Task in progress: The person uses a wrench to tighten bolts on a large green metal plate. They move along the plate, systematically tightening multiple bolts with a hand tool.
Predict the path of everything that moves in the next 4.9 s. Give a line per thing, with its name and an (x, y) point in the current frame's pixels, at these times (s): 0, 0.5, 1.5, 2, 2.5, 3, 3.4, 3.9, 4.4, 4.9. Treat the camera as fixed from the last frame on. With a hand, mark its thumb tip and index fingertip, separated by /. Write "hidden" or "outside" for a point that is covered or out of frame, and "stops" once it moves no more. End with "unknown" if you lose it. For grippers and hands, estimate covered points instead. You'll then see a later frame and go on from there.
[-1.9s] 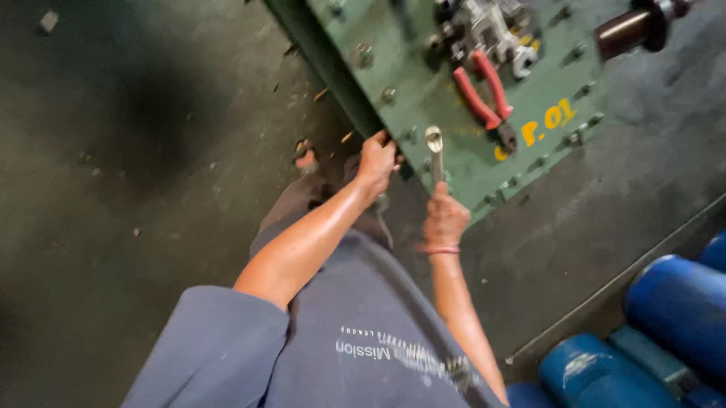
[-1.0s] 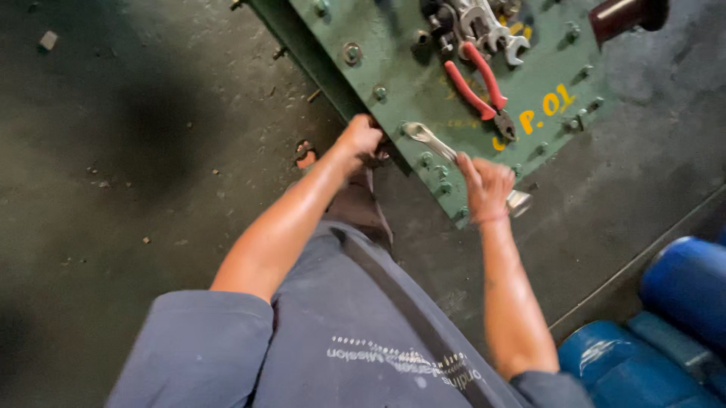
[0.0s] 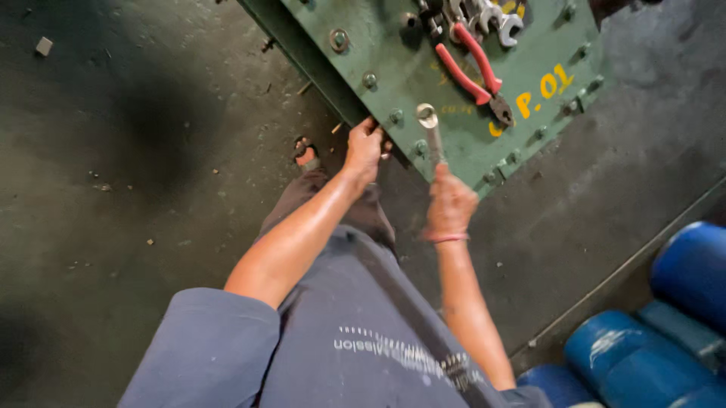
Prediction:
long silver ring wrench: (439, 168) (477, 105) (439, 171) (476, 123) (396, 178) (485, 135) (427, 176) (476, 132) (479, 111) (414, 183)
left hand: (387, 126)/(393, 125) (379, 111)/(386, 107) (383, 122)/(389, 117) (376, 113)/(383, 108) (386, 126)/(390, 115) (397, 120)/(391, 129) (400, 124)/(390, 126) (401, 117)/(391, 119) stops
right hand: (437, 168)/(432, 183) (447, 115)/(479, 120) (418, 153)/(431, 166) (447, 125)/(481, 134) (413, 179)/(414, 171) (450, 132)/(481, 137) (436, 157)/(447, 177) (437, 124)/(455, 138) (430, 119)/(460, 125) (418, 156)/(417, 166)

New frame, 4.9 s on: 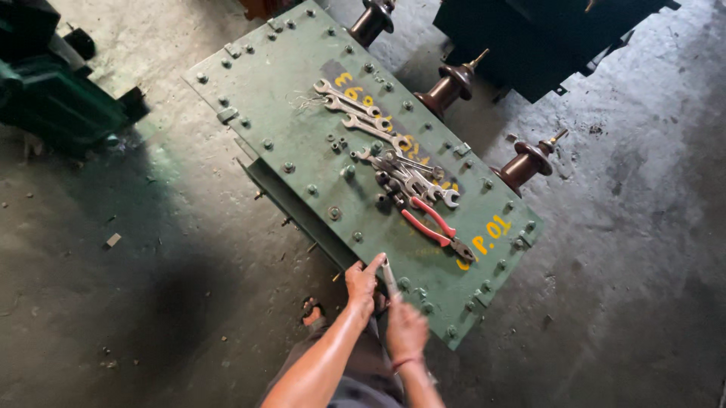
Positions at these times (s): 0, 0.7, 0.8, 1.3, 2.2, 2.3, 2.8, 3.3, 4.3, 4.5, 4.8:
long silver ring wrench: (400, 308) (386, 309) (401, 297) (406, 308) (442, 252) (428, 293) (435, 274) (439, 266) (435, 278) (422, 310) (421, 302)
right hand: (399, 284)/(402, 295) (396, 293)/(396, 298) (397, 291)/(397, 303) (408, 296)/(408, 290) (409, 257)/(433, 265) (402, 276)/(413, 273) (408, 265)/(413, 260) (403, 265)/(419, 267) (397, 269)/(417, 283) (400, 286)/(414, 303) (395, 276)/(409, 287)

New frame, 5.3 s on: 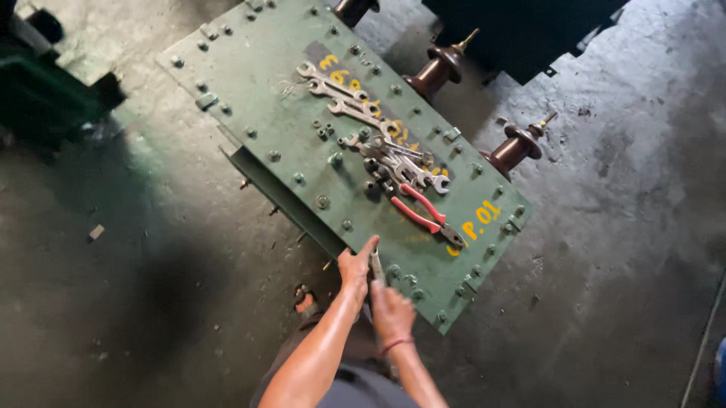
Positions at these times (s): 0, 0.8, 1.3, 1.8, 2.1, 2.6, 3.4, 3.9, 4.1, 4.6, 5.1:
long silver ring wrench: (385, 300) (434, 251) (431, 270) (412, 299) (439, 247) (436, 248) (435, 257) (440, 243) (434, 253) (433, 218) (438, 241)
right hand: (385, 271)/(391, 284) (398, 255)/(420, 264) (389, 266)/(408, 273) (391, 277)/(400, 289) (408, 254)/(432, 263) (403, 255)/(425, 264) (398, 256)/(417, 265) (401, 251)/(426, 253) (393, 257)/(416, 258) (397, 239)/(423, 233) (421, 248)/(449, 248)

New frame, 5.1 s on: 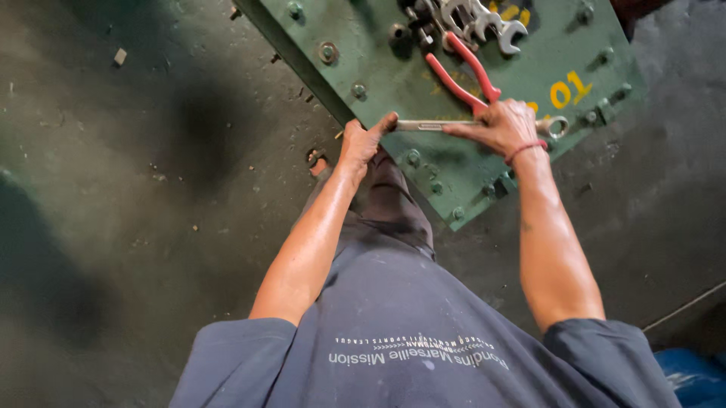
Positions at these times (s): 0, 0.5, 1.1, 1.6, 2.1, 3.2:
long silver ring wrench: (478, 127) (445, 173) (482, 101) (477, 126) (443, 175) (467, 114)
left hand: (395, 115)/(386, 116) (396, 110)/(383, 122) (394, 118)/(390, 120) (393, 114)/(385, 123) (389, 113)/(385, 124) (382, 107)/(375, 115)
right hand: (451, 133)/(491, 137) (427, 170)/(455, 181) (448, 114)/(486, 109) (445, 125)/(488, 132) (431, 168)/(452, 187) (441, 109)/(478, 108)

